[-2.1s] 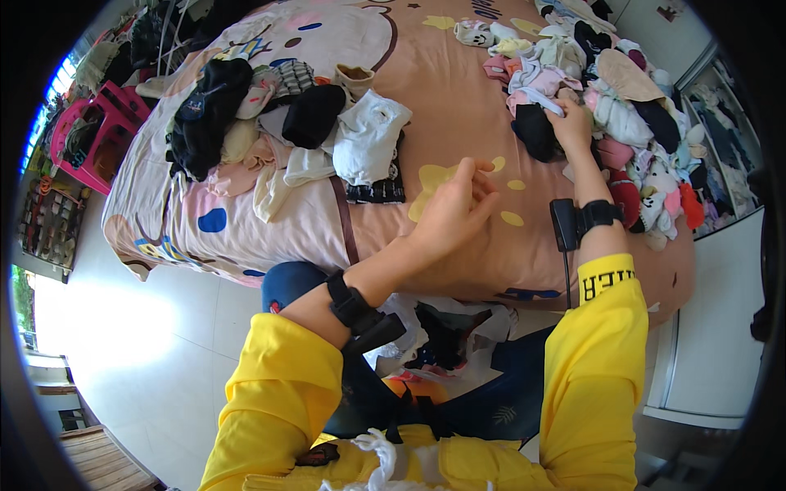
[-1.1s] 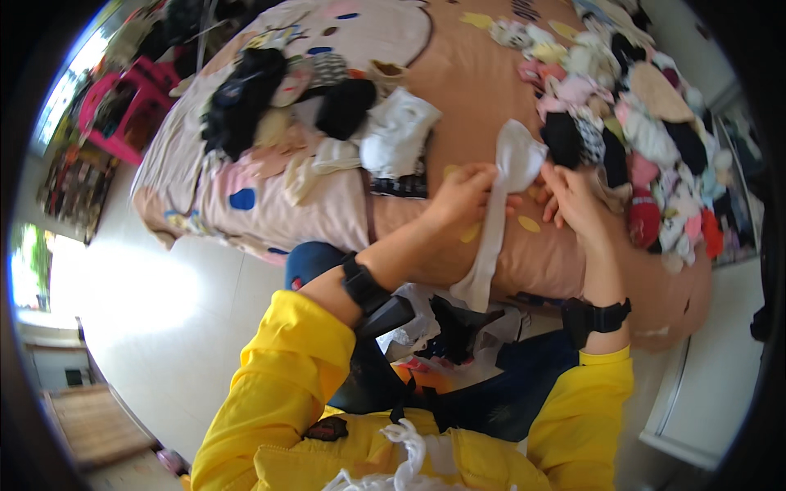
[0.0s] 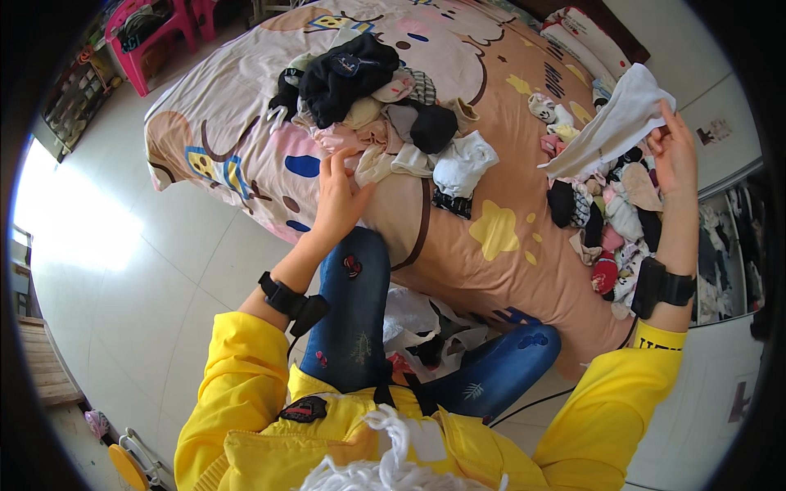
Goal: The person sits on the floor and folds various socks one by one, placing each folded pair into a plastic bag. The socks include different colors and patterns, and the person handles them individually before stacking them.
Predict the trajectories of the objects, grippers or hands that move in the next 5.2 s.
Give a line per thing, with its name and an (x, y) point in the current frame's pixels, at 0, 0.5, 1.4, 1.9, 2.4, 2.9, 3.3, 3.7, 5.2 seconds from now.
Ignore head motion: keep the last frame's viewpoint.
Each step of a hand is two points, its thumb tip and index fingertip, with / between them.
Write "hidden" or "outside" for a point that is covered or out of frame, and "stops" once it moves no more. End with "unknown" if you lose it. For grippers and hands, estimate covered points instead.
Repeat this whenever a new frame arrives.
long white sock with lettering: (612, 126) (601, 158) (543, 288) (628, 285) (590, 237) (530, 258) (530, 258) (530, 258) (559, 256)
long cream sock: (383, 164) (376, 173) (520, 270) (624, 256) (597, 217) (551, 241) (555, 241) (555, 245) hidden
left hand: (366, 183)/(355, 155) (360, 191)/(355, 185) (519, 276)/(512, 260) (558, 275)/(566, 277) (520, 201)/(518, 206) (509, 202)/(512, 198) (505, 194)/(502, 179) (496, 195)/(499, 189) (484, 212)/(495, 210)
right hand: (662, 102)/(656, 103) (664, 114)/(657, 117) (509, 281)/(520, 254) (707, 232)/(696, 223) (682, 213)/(668, 198) (604, 265)/(601, 264) (605, 291)/(611, 271) (604, 288)/(605, 278) (606, 293)/(613, 306)

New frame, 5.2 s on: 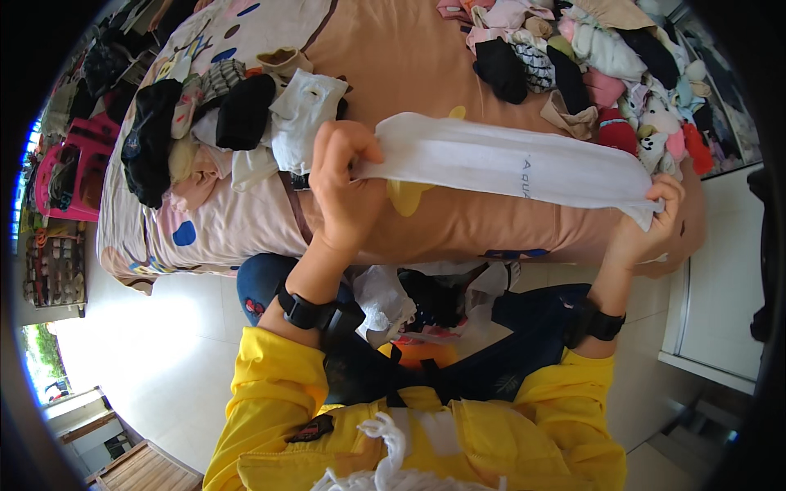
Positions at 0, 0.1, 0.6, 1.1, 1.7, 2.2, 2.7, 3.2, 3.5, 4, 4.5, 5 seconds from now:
long white sock with lettering: (510, 164) (509, 167) (436, 178) (416, 164) (440, 205) (451, 93) (354, 30) (354, 43) stops
long cream sock: hidden hidden (513, 204) (501, 164) (507, 188) (449, 122) hidden hidden hidden hidden hidden hidden
black-and-white checked socks: (536, 65) (536, 65) (536, 65) (536, 65) (536, 65) (536, 65) (536, 65) (536, 65) (542, 65) (601, 69) (536, 250) (440, 145)
black sock with label: (500, 70) (500, 70) (500, 70) (500, 70) (500, 70) (500, 70) (500, 70) (500, 70) (500, 70) (500, 70) (500, 70) (462, 73)
left hand: (370, 157)/(369, 150) (363, 150)/(351, 159) (361, 141)/(325, 132) (355, 148)/(343, 158) (449, 203)/(416, 187) (483, 204)/(482, 180) (461, 182)/(459, 152) (459, 194)/(466, 168) (463, 185)/(463, 192) (454, 173)/(450, 156) (497, 251)/(535, 219) (430, 162)/(420, 152)
right hand: (630, 178)/(647, 196) (647, 177)/(656, 211) (540, 226)/(558, 188) (549, 184)/(549, 177) (417, 249)/(423, 206) outside/(415, 8) (365, 27)/(400, 30) (417, 69)/(422, 46) (545, 81)/(550, 61) (631, 57)/(605, 44) (584, 233)/(575, 216) (470, 88)/(476, 64)

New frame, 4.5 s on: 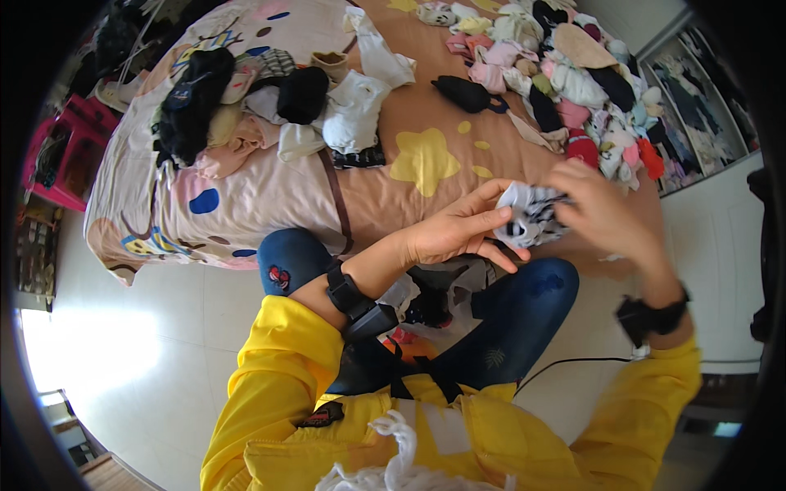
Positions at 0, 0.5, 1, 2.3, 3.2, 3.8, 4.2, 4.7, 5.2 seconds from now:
black-and-white checked socks: (532, 215) (456, 146) (456, 117) (507, 115) stops
black sock with label: (464, 93) (465, 97) (468, 153) (444, 153) (458, 188) (481, 173) (483, 166) (465, 168) (488, 166)
left hand: (507, 211)/(529, 194) (446, 158)/(439, 150) (447, 150)/(456, 132) (437, 173)/(443, 136) (441, 156)/(454, 164) (473, 198)/(461, 159) (420, 170)/(424, 140) (422, 172)/(430, 131) (425, 166)/(426, 147)
right hand: (563, 203)/(556, 192) (470, 110)/(476, 91) (487, 179)/(496, 162) (456, 172)/(459, 162) (478, 147)/(461, 152) (528, 138)/(516, 135) (563, 166)/(561, 168) (525, 167)/(523, 160) (568, 147)/(558, 143)

